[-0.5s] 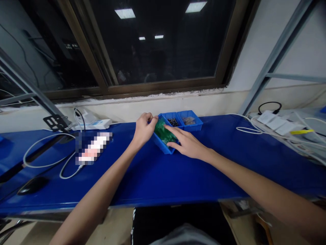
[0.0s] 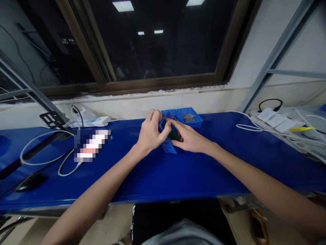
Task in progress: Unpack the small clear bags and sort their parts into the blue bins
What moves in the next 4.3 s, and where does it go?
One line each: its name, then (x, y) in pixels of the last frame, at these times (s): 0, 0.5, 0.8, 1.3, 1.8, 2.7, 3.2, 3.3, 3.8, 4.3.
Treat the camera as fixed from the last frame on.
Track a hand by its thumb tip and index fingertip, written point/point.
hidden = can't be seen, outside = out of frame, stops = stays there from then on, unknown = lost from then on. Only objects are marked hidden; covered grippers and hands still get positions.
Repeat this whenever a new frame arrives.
blue plastic bin: (169, 137) (169, 136) (168, 136) (168, 135) (170, 135) (161, 133) (151, 124) (150, 122) (148, 119) (146, 121)
bunch of green bags: (174, 134) (177, 137) (180, 136) (184, 138) (183, 142) (181, 146) (179, 145) (179, 145) (181, 153) (183, 153)
left hand: (168, 122)/(162, 124) (174, 126)/(171, 123) (174, 126)/(169, 118) (172, 126)/(169, 118) (176, 131)/(174, 117) (163, 118)/(164, 115) (144, 107)/(143, 107) (140, 107)/(139, 107) (133, 105)/(133, 106) (134, 108)/(135, 111)
right hand: (171, 141)/(164, 119) (173, 143)/(166, 131) (178, 139)/(175, 136) (188, 142)/(183, 135) (177, 136)/(174, 134) (169, 153)/(166, 147) (170, 154)/(165, 147) (170, 154)/(167, 150) (168, 156)/(159, 142) (186, 171)/(172, 144)

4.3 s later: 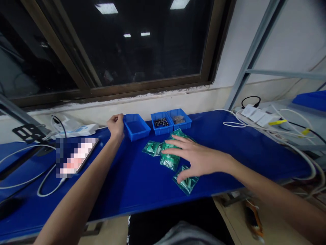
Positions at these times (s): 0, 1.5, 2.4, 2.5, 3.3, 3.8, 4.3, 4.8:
bunch of green bags: (173, 157) (177, 151) (175, 153) (175, 153) (177, 155) (176, 155) (172, 156) (171, 154)
left hand: (123, 114)/(124, 116) (175, 151)/(176, 143) (186, 175)/(189, 153) (188, 177)/(193, 157) (178, 153)/(177, 148) (173, 146)/(172, 143) (170, 144)/(170, 139) (172, 144)/(169, 140)
right hand: (177, 175)/(162, 149) (181, 149)/(174, 139) (190, 141)/(188, 141) (191, 140)/(190, 140) (186, 142)/(182, 134) (184, 139)/(179, 136) (182, 142)/(175, 138) (183, 140)/(174, 137)

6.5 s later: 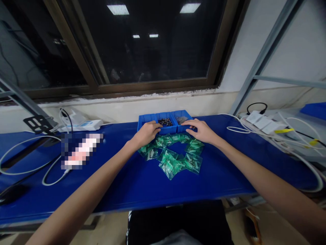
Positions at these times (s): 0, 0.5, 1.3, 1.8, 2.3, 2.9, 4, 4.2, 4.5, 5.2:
blue plastic bin: (166, 123) (166, 121) (183, 116) (174, 126) (170, 128) (178, 115) (165, 123) stops
blue plastic bin: (183, 120) (183, 120) (183, 120) (183, 120) (183, 120) (183, 120) (183, 120) (183, 120) (184, 121) (175, 117)
pile of dark metal parts: (165, 122) (164, 121) (184, 124) (177, 135) (177, 144) (179, 150) stops
bunch of small clear bags: (182, 120) (182, 120) (182, 120) (182, 120) (182, 120) (182, 120) (182, 120) (182, 120) (182, 120) (175, 119)
left hand: (160, 129)/(163, 127) (159, 129)/(159, 127) (176, 145)/(169, 128) (177, 154)/(170, 139) (176, 153)/(171, 139) (171, 140)/(167, 127) (159, 128)/(161, 125) (158, 127)/(162, 126) (158, 127)/(162, 126) (170, 124)/(167, 110)
right hand: (187, 130)/(181, 126) (187, 125)/(183, 121) (189, 120)/(187, 112) (183, 130)/(181, 112) (182, 134)/(175, 116) (190, 120)/(192, 102) (193, 121)/(192, 125) (191, 121)/(190, 123) stops

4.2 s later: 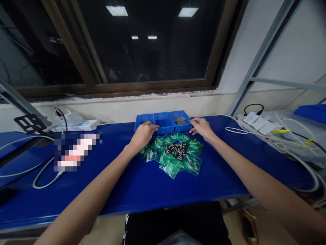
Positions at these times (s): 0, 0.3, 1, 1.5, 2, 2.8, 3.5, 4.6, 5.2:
blue plastic bin: (181, 121) (183, 121) (175, 113) (173, 125) (180, 125) (191, 118) (180, 127) (189, 118) (186, 124)
bunch of small clear bags: (180, 120) (181, 120) (174, 119) (172, 130) (175, 129) (188, 122) (176, 133) (165, 138) hidden
left hand: (156, 127)/(160, 126) (156, 127)/(160, 126) (169, 124)/(166, 109) (175, 139)/(170, 120) (176, 137)/(179, 134) (169, 136)/(165, 126) (176, 139)/(175, 134) (165, 132)/(159, 128) (172, 133)/(171, 123)
right hand: (189, 121)/(189, 123) (189, 120)/(189, 123) (189, 119)/(188, 121) (177, 124)/(179, 116) (184, 117)/(184, 113) (193, 111)/(197, 105) (182, 119)/(184, 110) (192, 112)/(197, 104) (186, 117)/(189, 106)

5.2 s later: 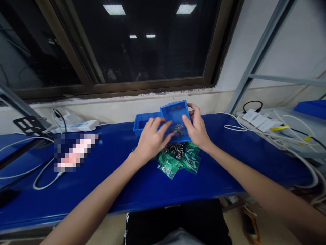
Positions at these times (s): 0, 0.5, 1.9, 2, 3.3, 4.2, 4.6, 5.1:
blue plastic bin: (177, 122) (173, 124) (195, 118) (195, 117) (181, 120) (180, 117) stops
left hand: (171, 132)/(170, 122) (173, 137)/(175, 134) (162, 131)/(168, 126) (158, 127)/(162, 123) (146, 137)/(149, 129) (135, 163)/(136, 150) (129, 156)/(132, 147) (119, 154)/(120, 146)
right hand: (184, 116)/(187, 104) (180, 123)/(184, 106) unknown

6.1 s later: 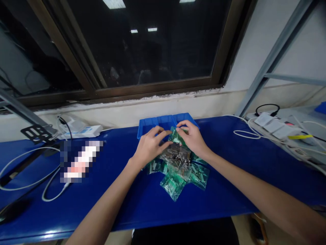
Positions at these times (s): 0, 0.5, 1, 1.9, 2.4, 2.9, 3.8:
small green bag of parts: (175, 135) (169, 132) (173, 139) (163, 126) (146, 131) stops
small clear bag of parts: hidden hidden hidden hidden (160, 146) (170, 144) (170, 136)
left hand: (171, 142)/(171, 132) (163, 133)/(164, 134) (168, 141)/(172, 135) (165, 131)/(164, 126) (146, 129)/(147, 124) (167, 142)/(171, 141) (169, 141)/(171, 132)
right hand: (174, 128)/(175, 128) (172, 133)/(174, 142) (175, 132)/(171, 135) (174, 138)/(166, 125) (171, 151)/(168, 144) (174, 145)/(174, 147) (173, 135)/(175, 132)

